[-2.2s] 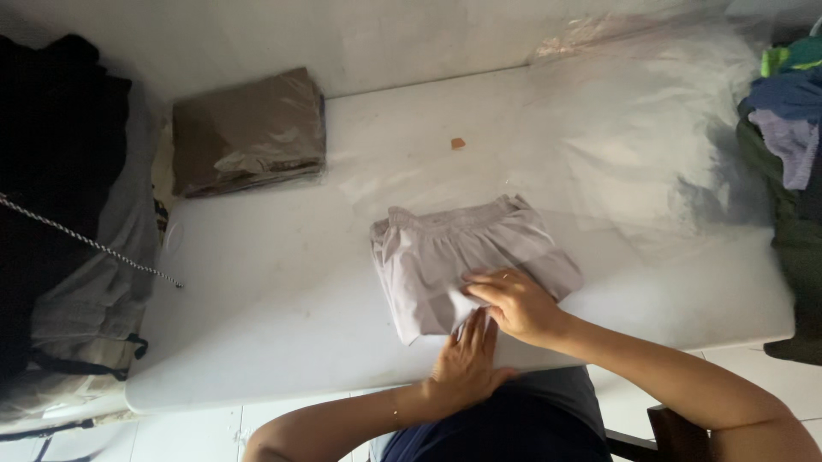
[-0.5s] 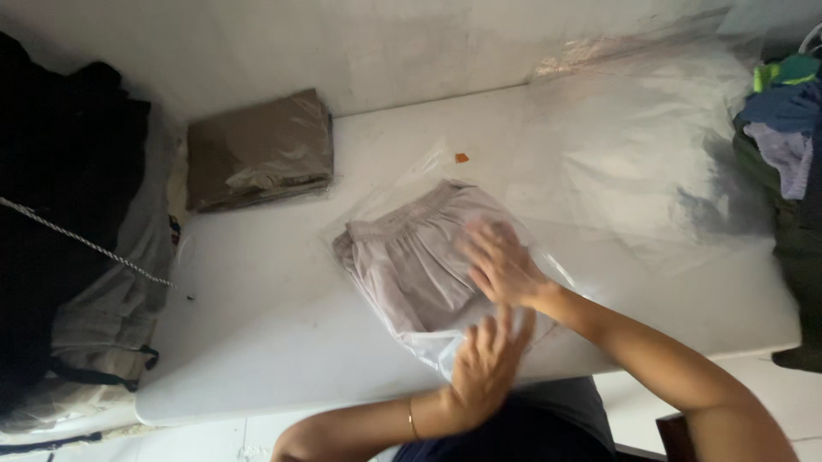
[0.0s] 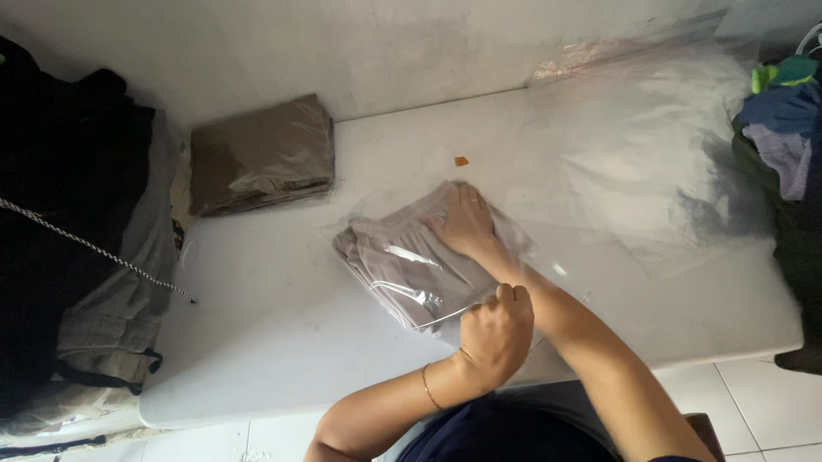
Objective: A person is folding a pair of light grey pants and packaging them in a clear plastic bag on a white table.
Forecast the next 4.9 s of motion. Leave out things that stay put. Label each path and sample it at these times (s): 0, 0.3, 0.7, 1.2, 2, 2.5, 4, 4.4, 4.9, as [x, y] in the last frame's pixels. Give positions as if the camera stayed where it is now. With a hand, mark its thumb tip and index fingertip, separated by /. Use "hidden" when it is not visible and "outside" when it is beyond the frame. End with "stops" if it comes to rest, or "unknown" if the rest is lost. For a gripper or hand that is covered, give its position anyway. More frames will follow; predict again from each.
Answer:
light grey folded pants: [430, 254] [432, 250] [434, 247] [430, 240] [438, 251] [443, 251] [465, 258] [468, 260] [472, 261]
clear plastic bag: [443, 263] [451, 263] [456, 266] [459, 271] [465, 279] [483, 279] [503, 271] [506, 266] [511, 269]
left hand: [503, 305]/[516, 316] [500, 310]/[509, 317] [530, 348]/[533, 343] [567, 417]/[554, 351] [499, 323]/[504, 313] [533, 317]/[543, 317] [430, 238]/[404, 235] [429, 262]/[406, 235] [431, 263]/[408, 241]
right hand: [421, 216]/[452, 182] [419, 242]/[434, 220] [428, 297]/[419, 260] [465, 289]/[459, 241] [474, 271]/[486, 227] [429, 192]/[445, 170] [541, 211]/[542, 216] [523, 198]/[531, 193] [534, 187]/[539, 205]

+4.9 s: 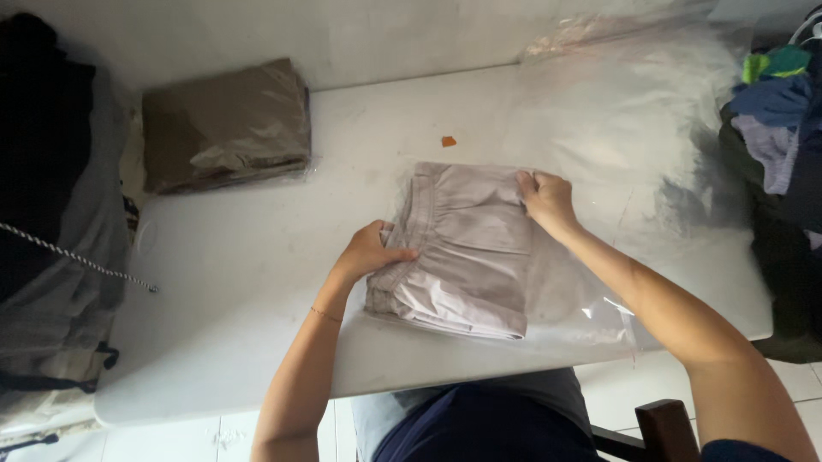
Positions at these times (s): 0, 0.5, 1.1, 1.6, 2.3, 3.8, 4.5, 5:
light grey folded pants: [459, 250] [459, 251] [440, 251] [439, 245] [440, 252] [467, 230] [459, 239] [462, 244]
clear plastic bag: [498, 259] [494, 258] [478, 258] [480, 258] [485, 261] [510, 239] [506, 249] [504, 253]
left hand: [417, 255]/[391, 229] [418, 256]/[391, 231] [407, 256]/[369, 223] [499, 347]/[489, 284] [363, 308]/[381, 292] [397, 261]/[376, 236] [406, 270]/[381, 234] [478, 255]/[466, 208]
right hand: [524, 173]/[527, 191] [528, 292]/[520, 239] [520, 292]/[499, 247] [514, 319]/[485, 300] [583, 285]/[583, 251] [562, 212]/[586, 189] [640, 226]/[635, 220] [541, 234]/[536, 205]

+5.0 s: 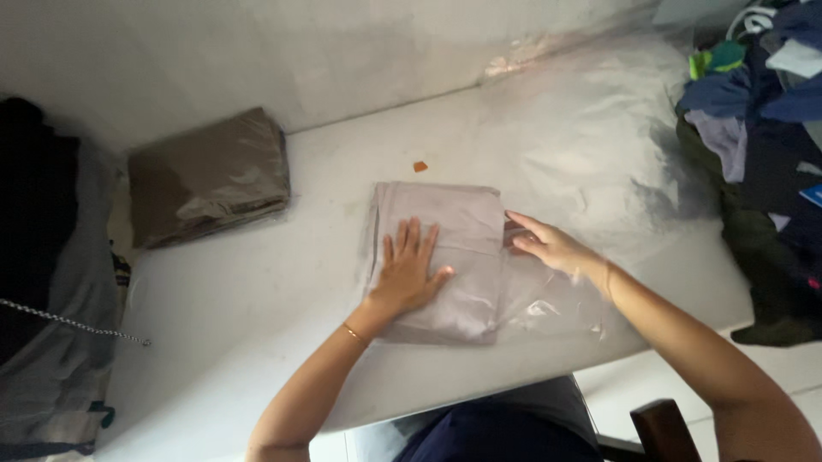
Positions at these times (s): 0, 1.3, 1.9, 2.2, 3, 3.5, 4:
light grey folded pants: [437, 263] [440, 279] [448, 283] [439, 281] [431, 278] [435, 293] [440, 311]
clear plastic bag: [478, 267] [476, 270] [487, 273] [484, 271] [475, 268] [463, 270] [448, 285]
left hand: [451, 272]/[435, 228] [475, 188]/[464, 193] [481, 191]/[468, 191] [481, 193]/[465, 196] [479, 222]/[471, 208] [446, 238]/[422, 222] [433, 265]/[419, 242]
right hand: [511, 245]/[504, 217] [485, 239]/[486, 243] [520, 276]/[498, 248] [581, 235]/[562, 244] [521, 359]/[501, 338] [547, 314]/[543, 295] [539, 263]/[551, 257]

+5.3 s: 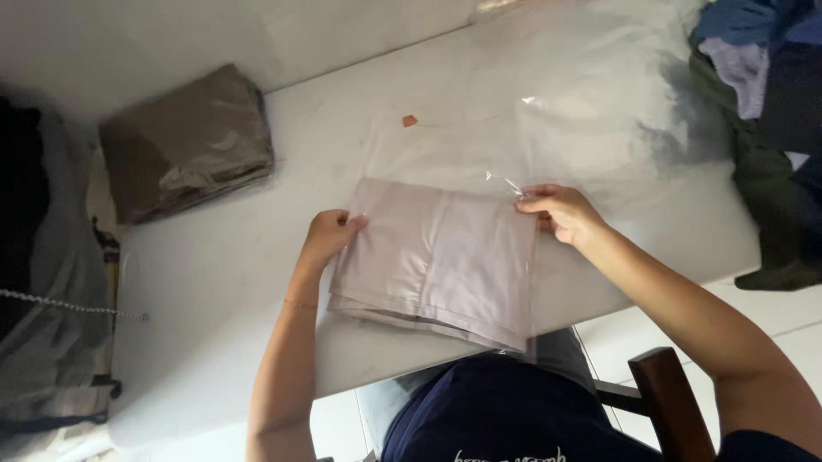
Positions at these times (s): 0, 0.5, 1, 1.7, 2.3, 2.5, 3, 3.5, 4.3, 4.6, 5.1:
light grey folded pants: [439, 263] [443, 262] [452, 266] [461, 262] [459, 256] [459, 258] [410, 155] [434, 208] stops
clear plastic bag: [443, 234] [443, 233] [448, 237] [454, 234] [451, 229] [451, 231] [405, 114] [448, 249] [448, 252] [444, 239] [430, 203]
left hand: [364, 221]/[351, 223] [362, 216]/[358, 221] [361, 216]/[345, 205] [401, 229]/[388, 201] [379, 214]/[368, 193] [360, 211]/[334, 193] [293, 165]/[248, 112] [382, 294]/[382, 290] [368, 304]/[368, 301] [356, 291]/[358, 291] [343, 258]/[352, 261]
right hand: [517, 206]/[524, 191] [519, 199]/[527, 187] [513, 192]/[525, 172] [519, 186]/[525, 177] [520, 165]/[527, 164] [505, 184]/[521, 185] [532, 115]/[557, 96] [532, 234]/[534, 234] [549, 251]/[529, 244] [543, 237]/[530, 233] [523, 206]/[525, 214]

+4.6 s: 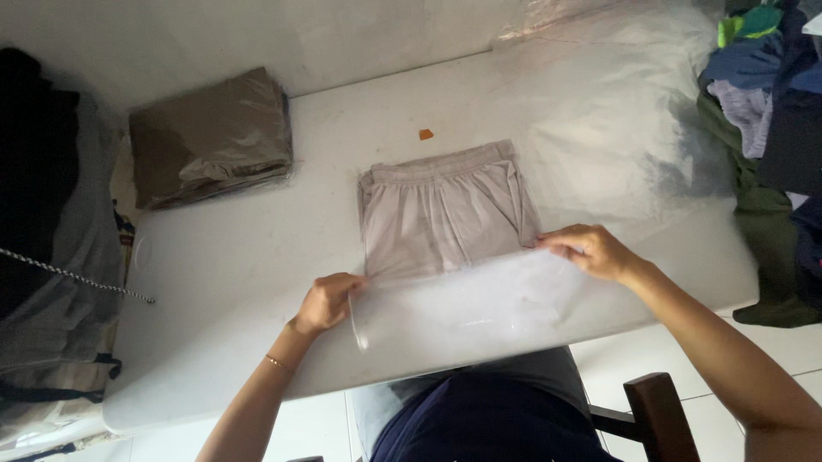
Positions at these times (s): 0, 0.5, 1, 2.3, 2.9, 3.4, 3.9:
light grey folded pants: [447, 212] [444, 211] [444, 211] [444, 212] [444, 169] [447, 208] [444, 208]
clear plastic bag: [456, 246] [444, 211] [444, 211] [444, 212] [444, 169] [447, 208] [444, 208]
left hand: [366, 290]/[367, 290] [354, 257]/[363, 261] [366, 255]/[358, 265] [363, 263]/[377, 232] [337, 172]/[347, 187] [383, 192]/[347, 184] [391, 203]/[363, 174]
right hand: [552, 252]/[540, 248] [534, 221]/[536, 229] [524, 213]/[540, 216] [548, 235]/[523, 208] [549, 138]/[546, 155] [514, 147]/[519, 162] [486, 180]/[503, 144]

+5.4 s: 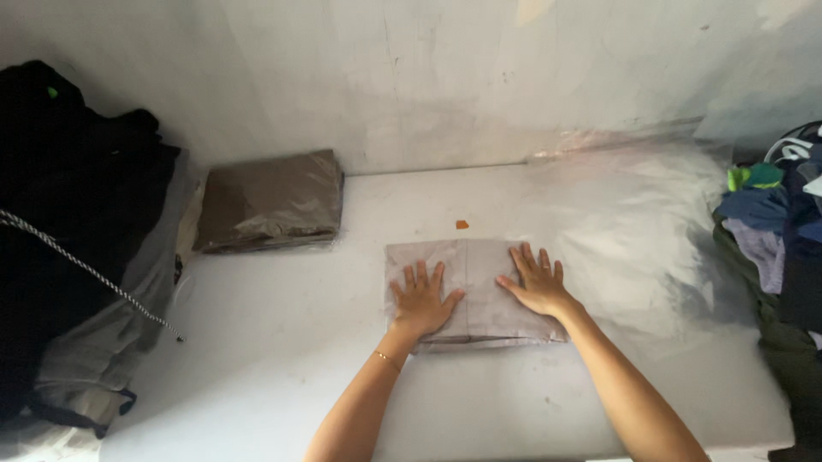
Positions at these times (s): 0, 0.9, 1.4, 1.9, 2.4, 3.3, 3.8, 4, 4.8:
light grey folded pants: [473, 293] [472, 293] [473, 295] [475, 294] [476, 295] [469, 309] [389, 243] [332, 202] [271, 186]
clear plastic bag: [473, 293] [472, 293] [473, 295] [475, 294] [476, 295] [469, 309] [389, 243] [332, 202] [271, 186]
left hand: [460, 290]/[439, 265] [444, 273]/[431, 267] [443, 276]/[421, 255] [403, 276]/[381, 261] [411, 304]/[391, 260] [422, 370]/[397, 292] [335, 270]/[324, 241] [277, 241]/[266, 207] [279, 219]/[238, 209]
right hand: [499, 277]/[513, 251] [502, 276]/[516, 250] [497, 283]/[509, 253] [531, 273]/[548, 279] [530, 283]/[546, 260] [537, 386]/[498, 304] [452, 293]/[441, 241] [387, 248]/[374, 201] [303, 230]/[302, 199]

